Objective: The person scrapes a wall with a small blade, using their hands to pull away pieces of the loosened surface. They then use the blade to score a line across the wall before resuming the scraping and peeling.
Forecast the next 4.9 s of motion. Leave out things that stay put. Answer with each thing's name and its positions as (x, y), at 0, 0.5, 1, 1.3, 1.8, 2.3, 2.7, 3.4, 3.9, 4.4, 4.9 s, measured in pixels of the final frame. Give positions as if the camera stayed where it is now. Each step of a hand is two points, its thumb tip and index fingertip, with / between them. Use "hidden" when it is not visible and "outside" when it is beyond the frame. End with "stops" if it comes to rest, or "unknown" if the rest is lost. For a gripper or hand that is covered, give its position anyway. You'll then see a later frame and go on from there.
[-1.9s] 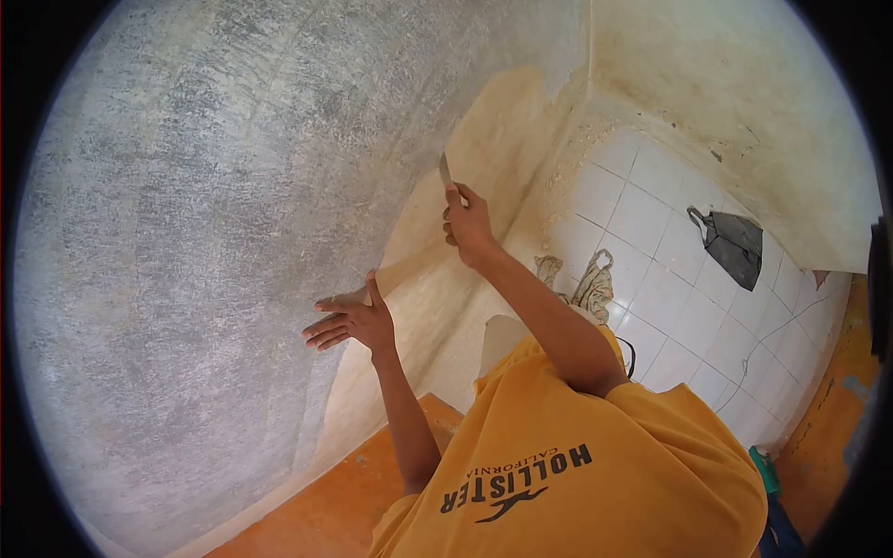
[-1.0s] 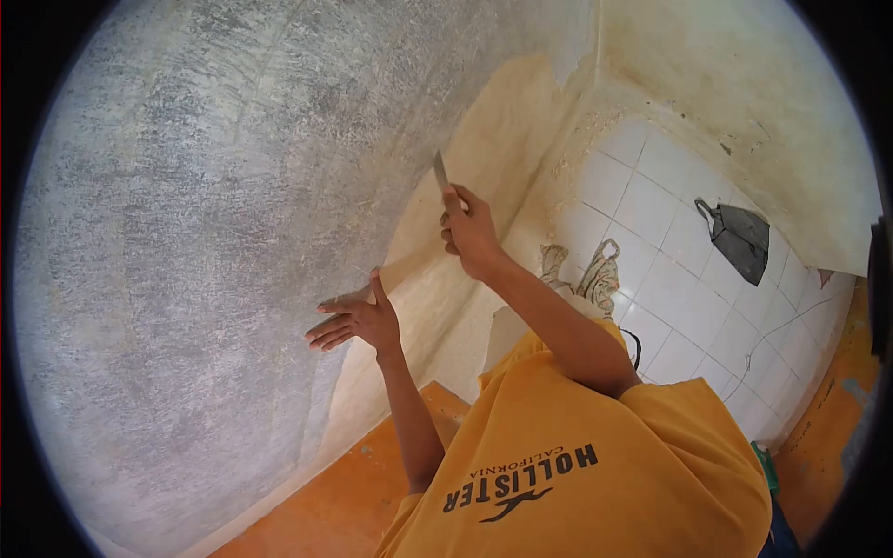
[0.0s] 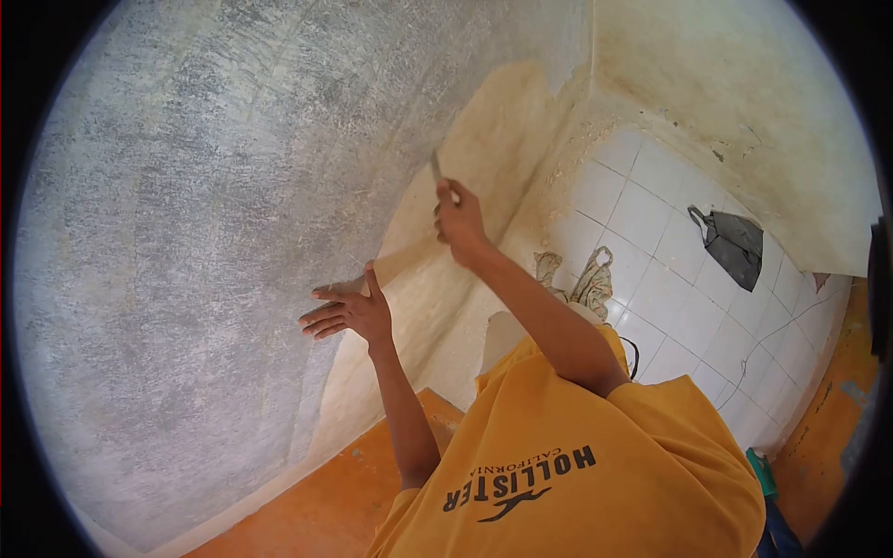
small metal scraper blade: (438, 176) (441, 174) (431, 181) (440, 177) (438, 175) (438, 178) (443, 172) (449, 168) (412, 226) (398, 241) (372, 285)
right hand: (436, 185)/(430, 186) (441, 180)/(435, 181) (434, 186)/(428, 188) (438, 187)/(430, 189) (441, 181)/(437, 183) (441, 181)/(436, 183) (442, 182)/(436, 183) (450, 176)/(443, 176) (410, 242)/(409, 229) (397, 250)/(396, 259) (376, 296)/(376, 303)

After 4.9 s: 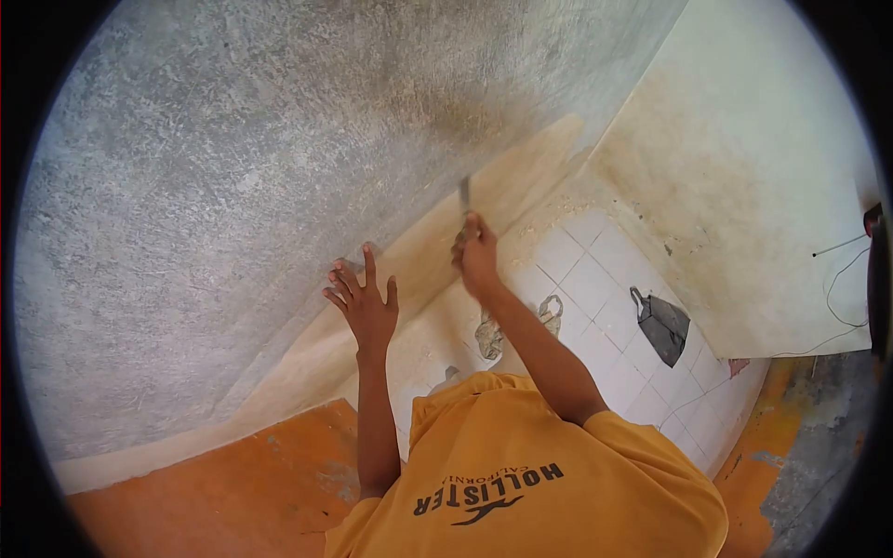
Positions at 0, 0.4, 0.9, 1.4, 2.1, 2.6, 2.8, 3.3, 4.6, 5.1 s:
small metal scraper blade: (466, 204) (480, 195) (474, 197) (483, 195) (482, 196) (518, 166) (488, 189) (502, 177) (501, 178) (487, 192)
left hand: (390, 276)/(366, 248) (399, 271)/(365, 245) (407, 262)/(365, 243) (425, 252)/(372, 240) (424, 248)/(370, 239) (428, 247)/(371, 240) (427, 241)/(373, 236) (429, 241)/(373, 237) (422, 242)/(368, 241) (413, 249)/(364, 244)
right hand: (467, 215)/(456, 225) (481, 204)/(471, 206) (483, 204)/(474, 209) (482, 209)/(474, 206) (489, 203)/(479, 200) (518, 176)/(504, 179) (490, 195)/(485, 191) (502, 190)/(491, 191) (502, 187)/(490, 195) (490, 199)/(475, 207)

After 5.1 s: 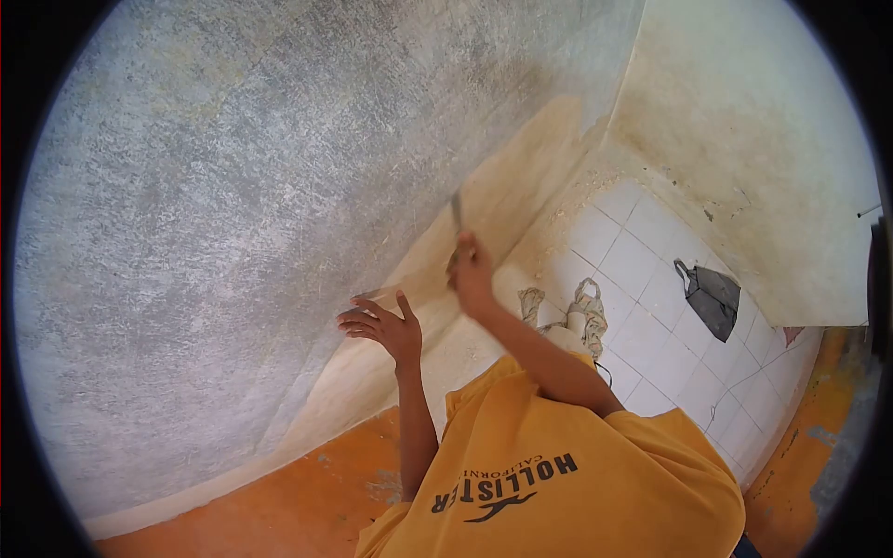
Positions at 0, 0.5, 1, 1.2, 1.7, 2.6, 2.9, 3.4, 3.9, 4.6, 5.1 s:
small metal scraper blade: (459, 223) (455, 227) (442, 243) (452, 231) (456, 225) (448, 237) (450, 234) (473, 208) (466, 219) (474, 206) (473, 209)
right hand: (461, 233)/(452, 240) (459, 238)/(448, 245) (448, 251)/(439, 250) (457, 243)/(445, 246) (459, 237)/(448, 239) (450, 251)/(444, 245) (457, 243)/(453, 235) (476, 224)/(468, 222) (466, 232)/(461, 223) (476, 220)/(473, 211) (476, 222)/(470, 216)

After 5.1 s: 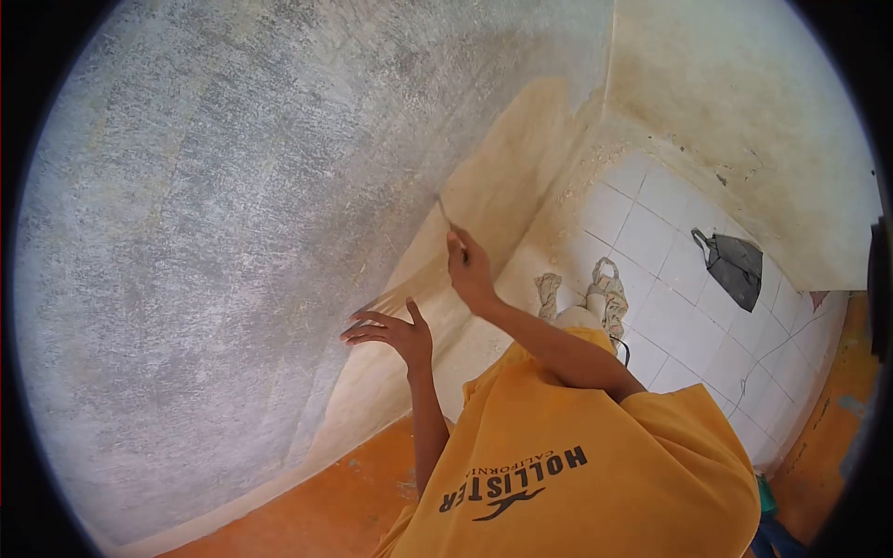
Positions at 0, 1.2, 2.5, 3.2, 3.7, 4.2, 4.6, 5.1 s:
small metal scraper blade: (448, 222) (453, 216) (461, 201) (456, 210) (466, 191) (460, 199) (449, 217) (451, 214)
left hand: (410, 298)/(353, 316) (432, 284)/(379, 274) stops
right hand: (451, 236)/(449, 228) (454, 225)/(453, 216) (460, 216)/(460, 208) (456, 217)/(457, 208) (468, 202)/(465, 200) (463, 214)/(461, 211) (454, 225)/(457, 213) (460, 222)/(460, 212)

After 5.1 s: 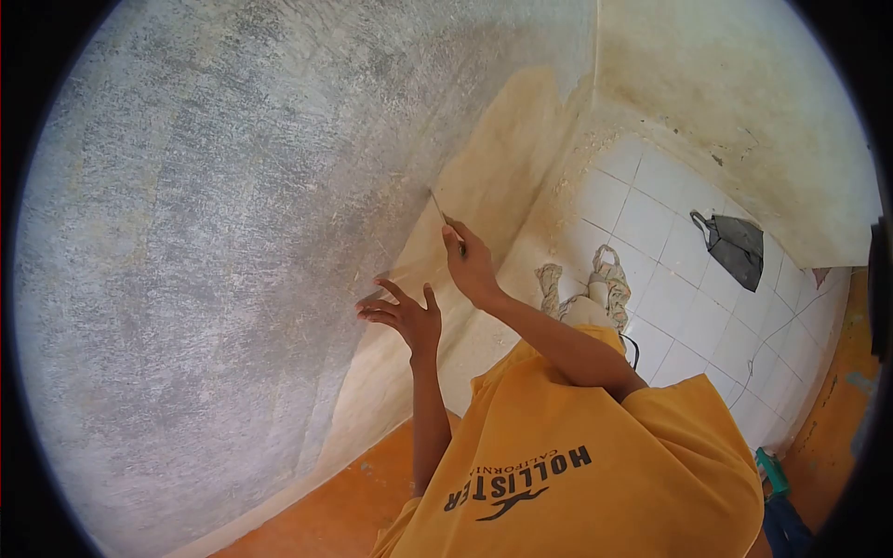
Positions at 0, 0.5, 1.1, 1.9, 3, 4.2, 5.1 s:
small metal scraper blade: (442, 215) (447, 211) (446, 206) (446, 206) (448, 197) (448, 198) (461, 178)
right hand: (451, 223)/(451, 212) (449, 225)/(450, 212) (449, 220)/(449, 208) (455, 213)/(454, 200) (449, 207)/(447, 204) (454, 210)/(450, 210) (466, 186)/(456, 189)

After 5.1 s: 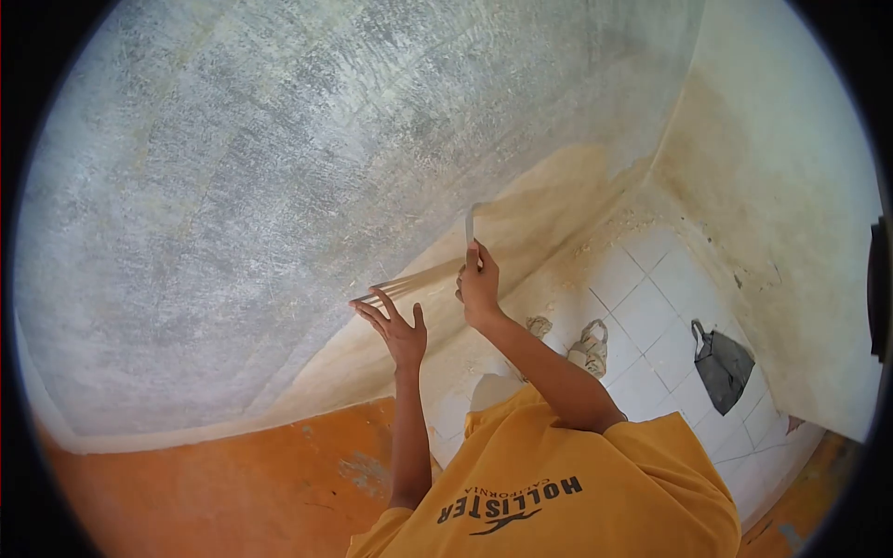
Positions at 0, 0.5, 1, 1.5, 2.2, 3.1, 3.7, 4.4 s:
small metal scraper blade: (470, 234) (469, 235) (477, 228) (484, 223) (451, 241) (452, 243) (468, 234) (460, 245)
right hand: (470, 245)/(462, 241) (468, 245)/(462, 238) (473, 237)/(467, 241) (484, 225)/(477, 230) (451, 251)/(442, 251) (453, 251)/(445, 251) (465, 244)/(459, 243) (464, 257)/(462, 251)

